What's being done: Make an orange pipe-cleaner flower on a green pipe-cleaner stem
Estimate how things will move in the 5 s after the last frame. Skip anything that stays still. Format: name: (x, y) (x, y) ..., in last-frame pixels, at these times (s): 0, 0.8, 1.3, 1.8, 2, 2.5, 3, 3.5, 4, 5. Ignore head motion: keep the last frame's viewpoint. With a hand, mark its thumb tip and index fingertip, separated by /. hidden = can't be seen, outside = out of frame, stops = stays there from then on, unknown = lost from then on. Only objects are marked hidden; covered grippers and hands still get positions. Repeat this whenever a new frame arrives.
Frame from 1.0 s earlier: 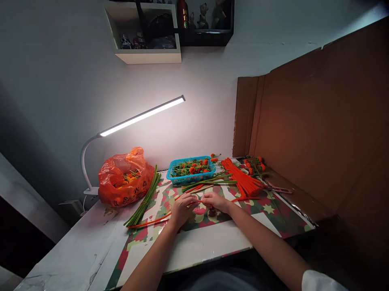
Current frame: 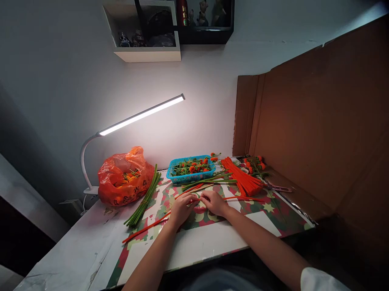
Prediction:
left hand: (197, 200)/(199, 201) (196, 203)/(196, 206) (197, 201)/(198, 203) (198, 201)/(199, 203) (197, 202)/(199, 204) (197, 202)/(198, 205) (197, 206)/(199, 209) (196, 206)/(197, 209) (196, 207)/(196, 210) (197, 200)/(196, 205)

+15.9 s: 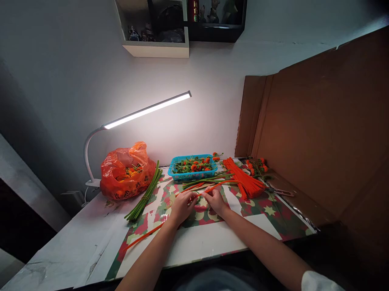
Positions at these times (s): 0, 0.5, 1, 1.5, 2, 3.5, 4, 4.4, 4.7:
orange pipe-cleaner strands: (198, 196) (197, 196) (197, 197) (197, 199) (197, 200) (195, 192) (190, 182) (197, 187) (198, 196)
left hand: (197, 198)/(198, 198) (196, 197)/(197, 198) (196, 198)/(198, 200) (194, 202)/(196, 206) (193, 202)/(195, 207) (193, 194)/(194, 200) (185, 190)/(184, 197) (193, 194)/(189, 205) (190, 192)/(185, 207)
right hand: (201, 192)/(204, 195) (200, 196)/(202, 197) (199, 197)/(201, 200) (197, 199)/(201, 204) (197, 201)/(200, 205) (221, 176)/(219, 182) (214, 180)/(216, 182) (210, 184)/(210, 181) (213, 182)/(211, 176)

